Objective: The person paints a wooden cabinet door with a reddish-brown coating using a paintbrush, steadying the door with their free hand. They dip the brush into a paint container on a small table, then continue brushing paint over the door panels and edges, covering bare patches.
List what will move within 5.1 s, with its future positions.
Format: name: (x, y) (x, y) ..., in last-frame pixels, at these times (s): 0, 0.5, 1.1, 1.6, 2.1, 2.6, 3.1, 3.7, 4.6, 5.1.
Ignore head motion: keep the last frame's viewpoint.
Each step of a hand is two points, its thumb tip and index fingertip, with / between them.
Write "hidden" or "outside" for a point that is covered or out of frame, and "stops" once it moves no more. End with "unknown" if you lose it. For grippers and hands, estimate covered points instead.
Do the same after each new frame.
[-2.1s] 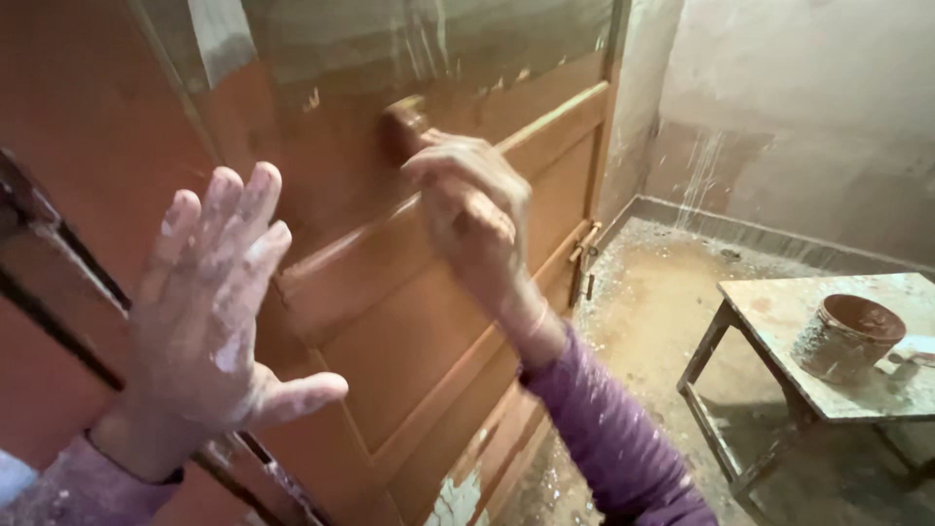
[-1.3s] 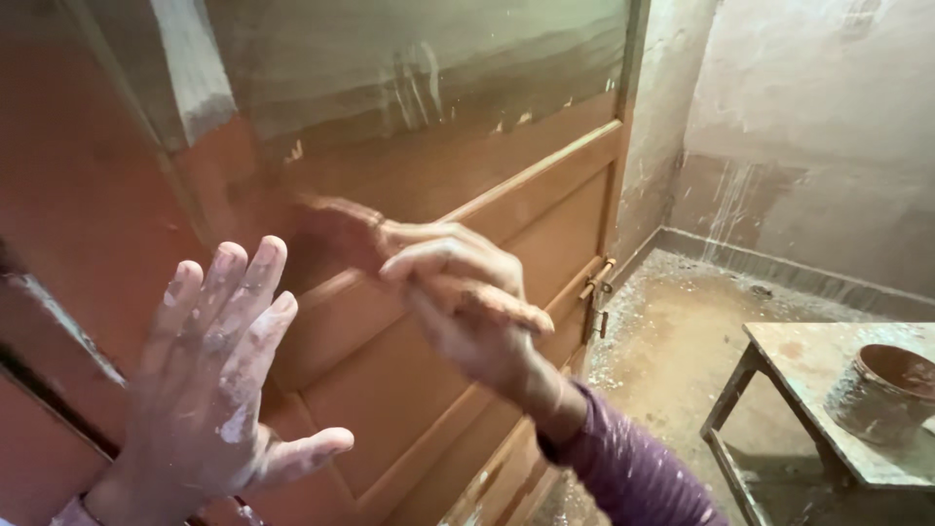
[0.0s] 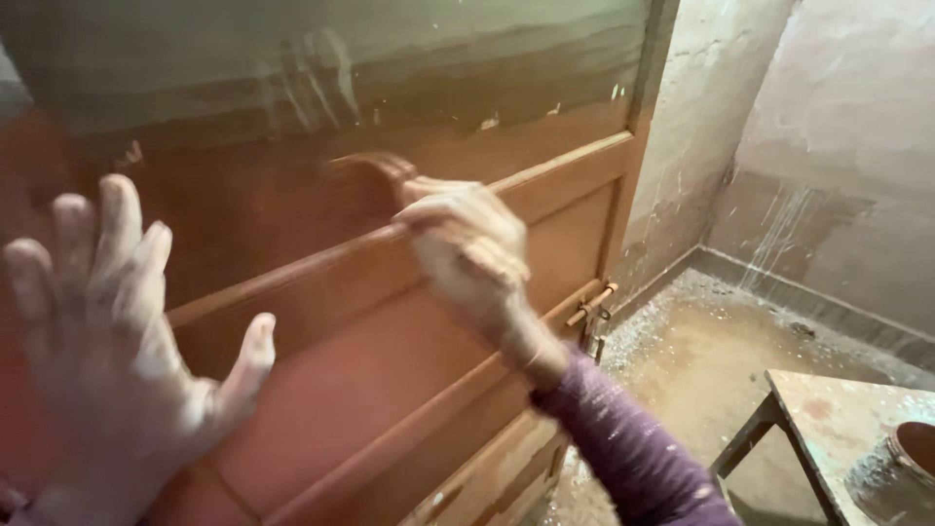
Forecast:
wooden-handled paintbrush: (416, 200) (282, 322) (138, 384) (302, 263) (502, 274) (597, 279) (588, 284) (610, 304) (543, 367) (501, 431)
left hand: (253, 320)/(147, 236) (170, 324)/(58, 236) (71, 426)/outside (146, 436)/(42, 314) (333, 476)/(260, 391) (432, 455)/(346, 395) (460, 464)/(397, 394) (461, 444)/(414, 407) (497, 403)/(440, 400) (459, 466)/(421, 446)
right hand: (421, 232)/(419, 219) (317, 358)/(294, 344) (172, 387)/(140, 379) (321, 307)/(304, 293) unknown

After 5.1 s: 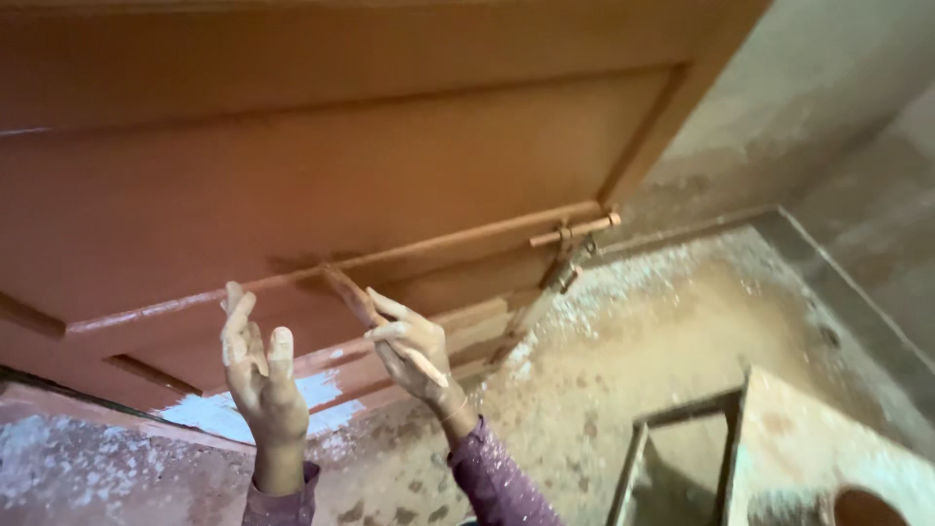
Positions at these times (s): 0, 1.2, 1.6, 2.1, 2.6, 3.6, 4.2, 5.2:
wooden-handled paintbrush: (373, 316) (470, 286) (376, 326) (391, 309) (321, 327) (362, 299) (533, 384) outside
left hand: (283, 338)/(252, 299) (325, 356)/(358, 319) (333, 366)/(358, 333) (261, 389)/(298, 357) (189, 381)/(224, 351) (167, 384)/(207, 360) (274, 395)/(286, 389) outside/(763, 506)
right hand: (401, 329)/(391, 319) (455, 302)/(448, 293) (396, 328)/(385, 321) (400, 314)/(393, 313) (336, 335)/(326, 335) (359, 318)/(349, 313) (535, 375)/(539, 366) outside

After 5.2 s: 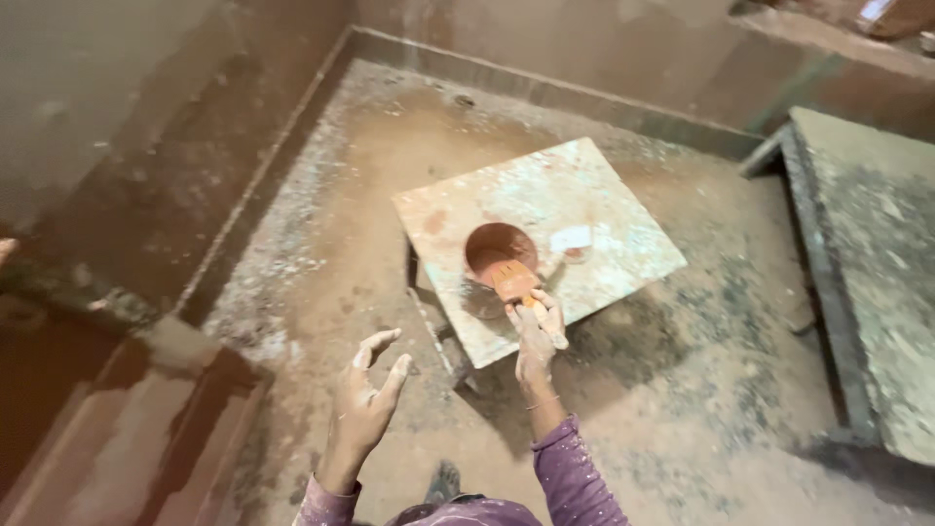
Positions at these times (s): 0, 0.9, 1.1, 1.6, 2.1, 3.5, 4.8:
wooden-handled paintbrush: (522, 292) (520, 266) (514, 271) (509, 257) (505, 264) (511, 266) (594, 277)
left hand: (402, 362)/(391, 335) (496, 314)/(495, 288) (490, 312)/(492, 294) (501, 285)/(499, 272) (500, 276)/(499, 264) (497, 271)/(493, 261) (507, 284)/(505, 267)
right hand: (521, 298)/(534, 282) (506, 264)/(517, 257) (493, 267)/(503, 265) (485, 247)/(494, 250) (492, 252)/(493, 256) (500, 275)/(499, 275) (595, 281)/(595, 278)

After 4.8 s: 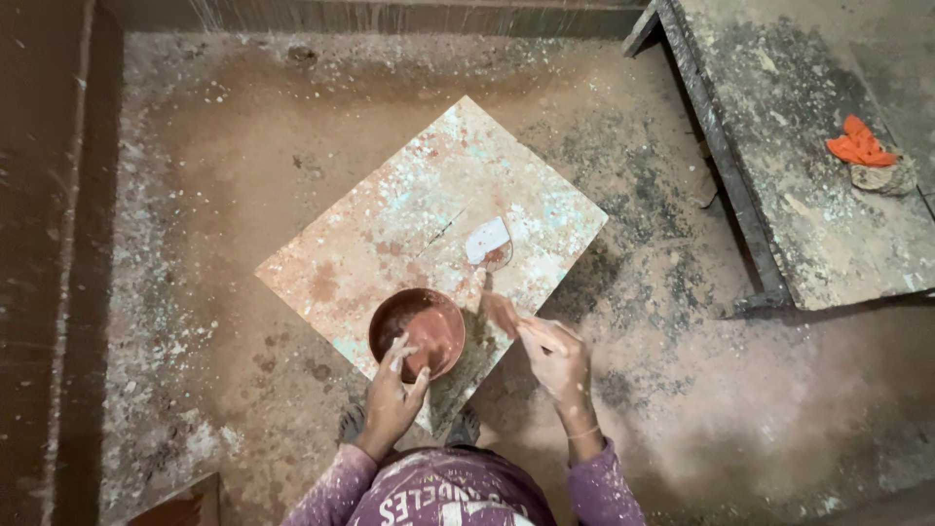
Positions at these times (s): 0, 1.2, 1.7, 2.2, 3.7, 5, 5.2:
wooden-handled paintbrush: (519, 324) (471, 333) (479, 327) (320, 410) outside outside outside
left hand: (427, 369)/(417, 345) (422, 364)/(409, 343) (414, 370)/(399, 351) (338, 449)/(347, 436) outside outside outside
right hand: (521, 330)/(520, 324) (497, 338)/(495, 330) (504, 328)/(502, 322) (337, 432)/(334, 405) outside outside outside

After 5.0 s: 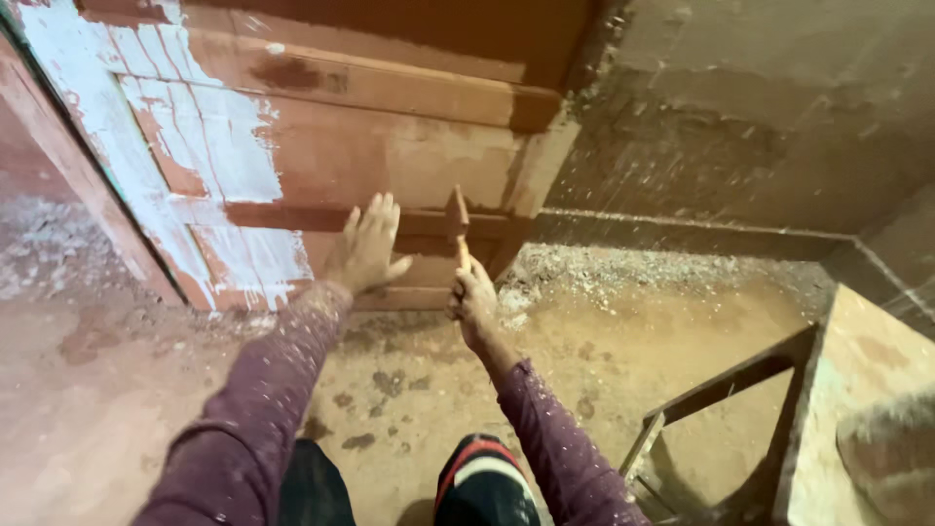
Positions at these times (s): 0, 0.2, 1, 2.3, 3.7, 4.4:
wooden-handled paintbrush: (462, 241) (468, 285) (453, 268) (506, 173) (509, 134) (506, 131)
left hand: (464, 248)/(432, 142) (457, 341)/(444, 230) (77, 397)/outside (470, 184)/(462, 112) (426, 120)/(432, 64) (474, 110)/(482, 48)
right hand: (442, 229)/(436, 204) (447, 275)/(443, 246) (425, 261)/(433, 213) (494, 193)/(511, 169) (494, 151)/(513, 138) (501, 147)/(510, 130)

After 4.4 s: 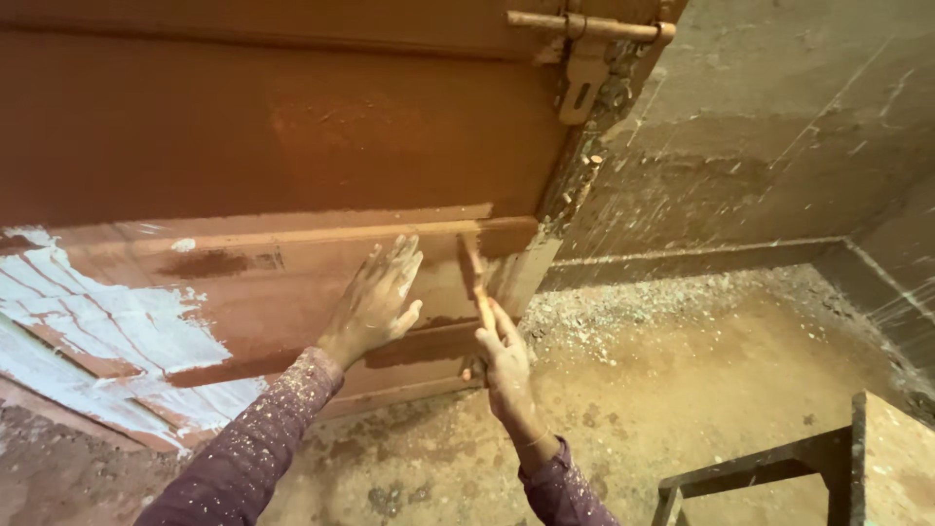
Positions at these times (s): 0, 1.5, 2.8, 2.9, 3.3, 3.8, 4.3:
wooden-handled paintbrush: (479, 288) (506, 275) (477, 282) (493, 278) (535, 275) (565, 275) (546, 278)
left hand: (439, 295)/(438, 225) (435, 263)/(435, 193) (464, 263)/(440, 198) (464, 260)/(440, 199) (465, 259)/(442, 199) (455, 265)/(438, 202) (456, 255)/(446, 198)
right hand: (476, 315)/(484, 279) (494, 300)/(505, 267) (479, 316)/(491, 279) (494, 316)/(506, 280) (528, 309)/(545, 275) (554, 302)/(570, 273) (554, 310)/(559, 277)

